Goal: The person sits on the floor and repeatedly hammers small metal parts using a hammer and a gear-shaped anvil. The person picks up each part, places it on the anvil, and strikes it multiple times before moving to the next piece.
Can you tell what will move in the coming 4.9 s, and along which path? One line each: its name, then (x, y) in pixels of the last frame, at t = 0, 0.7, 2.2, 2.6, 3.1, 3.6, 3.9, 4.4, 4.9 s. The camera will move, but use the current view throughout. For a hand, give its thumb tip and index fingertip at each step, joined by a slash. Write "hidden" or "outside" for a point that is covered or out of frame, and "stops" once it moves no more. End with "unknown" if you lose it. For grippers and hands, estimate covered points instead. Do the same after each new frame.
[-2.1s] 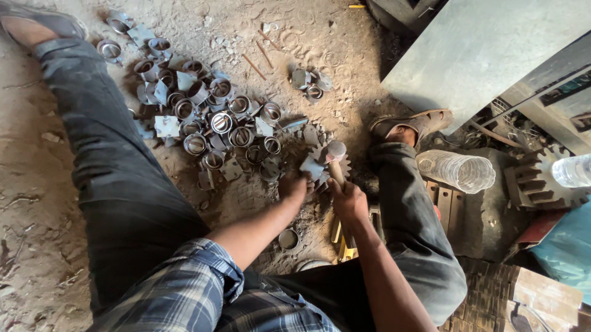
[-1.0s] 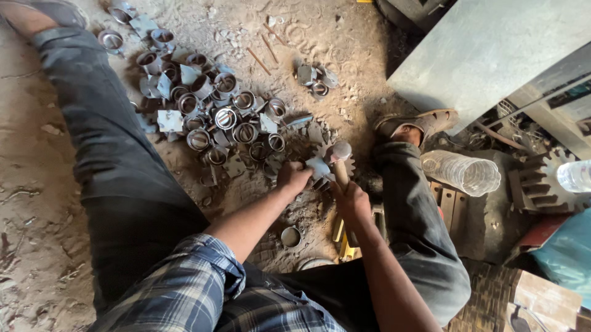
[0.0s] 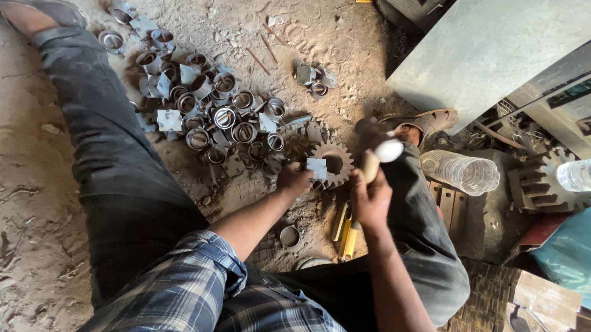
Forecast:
hammer with wooden handle: (370, 167) (347, 175) (354, 170) (334, 175) (332, 174) (344, 173) (349, 170) (342, 172) (339, 172)
left hand: (312, 172)/(305, 166) (312, 175)/(310, 179) (309, 172)/(308, 179) (310, 173)/(308, 173) (312, 178)/(306, 173) (310, 171)/(307, 175) stops
right hand: (354, 172)/(354, 170) (342, 182)/(347, 184) (347, 178)/(348, 188) (329, 189)/(338, 196) (328, 188)/(333, 199) (336, 180)/(342, 187) (343, 178)/(347, 192) (335, 182)/(339, 197) (334, 181)/(337, 199)

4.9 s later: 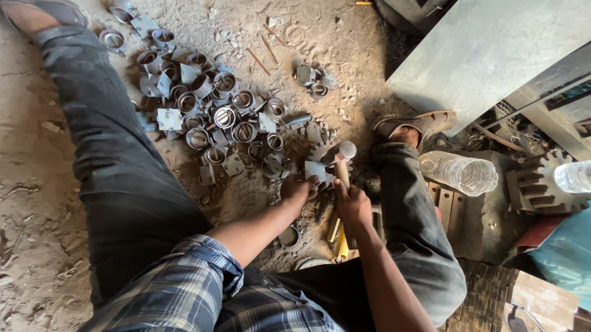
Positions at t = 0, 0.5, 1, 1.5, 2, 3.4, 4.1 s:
hammer with wooden handle: (342, 172) (338, 175) (340, 172) (331, 175) (368, 167) (335, 174) (337, 172)
right hand: (337, 181)/(339, 199) (336, 184)/(341, 197) (335, 184)/(341, 192) (328, 189)/(332, 199) (359, 173)/(354, 181) (327, 183)/(327, 193) (335, 181)/(336, 192)

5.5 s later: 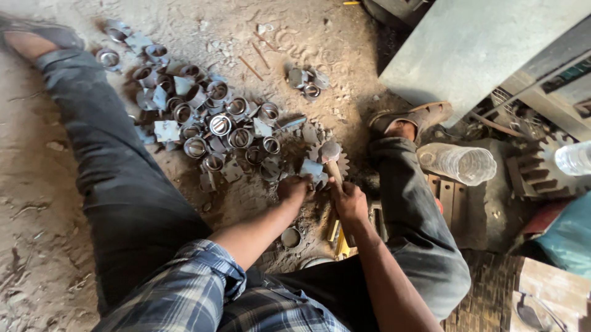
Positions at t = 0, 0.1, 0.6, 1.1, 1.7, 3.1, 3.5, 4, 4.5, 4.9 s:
left hand: (310, 176)/(310, 182) (311, 175)/(309, 184) (312, 177)/(308, 185) (313, 174)/(309, 180) (311, 176)/(314, 178) (311, 172)/(306, 168) (312, 173)/(307, 169) (308, 175)/(306, 172) (311, 177)/(307, 173) (311, 175)/(303, 169)

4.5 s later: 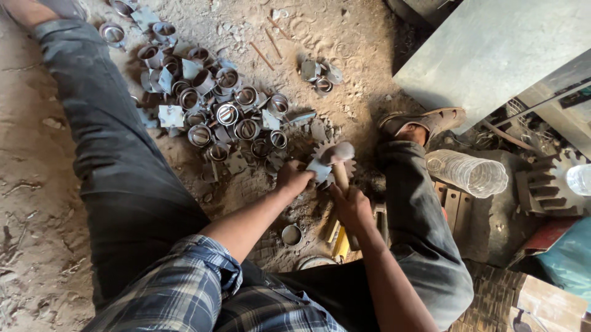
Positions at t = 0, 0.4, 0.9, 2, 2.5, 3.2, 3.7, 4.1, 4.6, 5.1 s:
hammer with wooden handle: (340, 172) (340, 173) (341, 170) (335, 170) (332, 171) (355, 168) (359, 166) (336, 172) (346, 166) (340, 168)
left hand: (314, 174)/(310, 170) (315, 173)/(306, 165) (315, 174)/(314, 177) (313, 172)/(310, 177) (318, 175)/(316, 178) (308, 168)/(306, 176) (310, 173)/(307, 180) (310, 173)/(308, 174) (312, 171)/(305, 180) (311, 172)/(310, 177)
right hand: (337, 185)/(340, 198) (332, 186)/(339, 200) (337, 184)/(335, 198) (334, 179)/(340, 196) (327, 181)/(326, 197) (347, 175)/(343, 187) (350, 174)/(347, 186) (327, 188)/(338, 199) (341, 181)/(341, 190) (332, 182)/(337, 196)

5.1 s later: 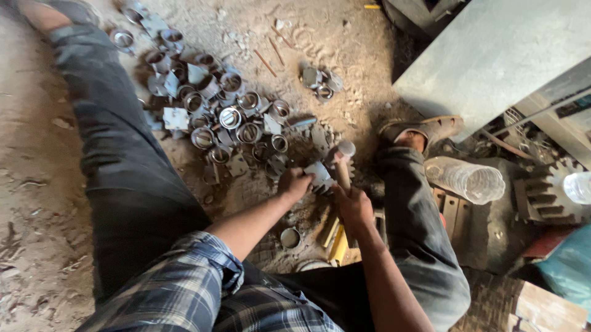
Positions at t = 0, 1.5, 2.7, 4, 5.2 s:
hammer with wooden handle: (343, 172) (357, 176) (356, 179) (354, 178) (354, 174)
metal ring part with square plate: (318, 174) (332, 85) stops
metal ring part with square plate: (277, 167) (277, 167) (277, 167) (281, 168) (315, 165)
left hand: (314, 175)/(313, 180) (322, 90)/(315, 91) (231, 95)/(247, 71) (287, 156)/(288, 161) (305, 169)/(301, 164)
right hand: (334, 185)/(340, 199) (346, 190)/(352, 203) (343, 190)/(349, 201) stops

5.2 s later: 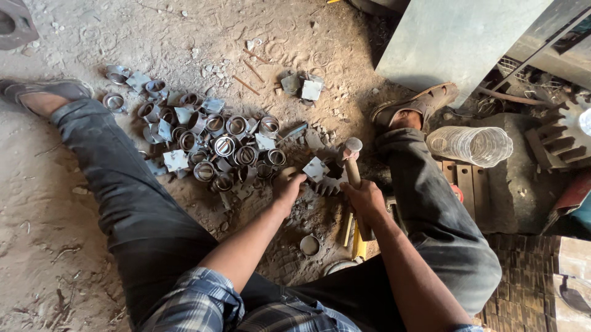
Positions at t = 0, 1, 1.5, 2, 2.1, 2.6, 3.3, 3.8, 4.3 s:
hammer with wooden handle: (352, 170) (354, 168) (342, 178) (342, 175) (335, 179) (342, 176) (334, 178) (341, 172) (340, 174)
left hand: (305, 176)/(300, 172) (313, 178)/(310, 181) (315, 177)/(311, 178) (314, 176)/(308, 176) (315, 178)/(313, 180) (317, 180)/(314, 184) (304, 178)/(309, 180) (308, 173)/(302, 178) (301, 171)/(304, 176)
right hand: (342, 185)/(353, 194) (349, 180)/(353, 194) (335, 190)/(345, 204) (336, 185)/(342, 197) (333, 189)/(341, 203) (339, 185)/(343, 197) (332, 190)/(339, 205) (336, 183)/(340, 190) (336, 184)/(343, 196)

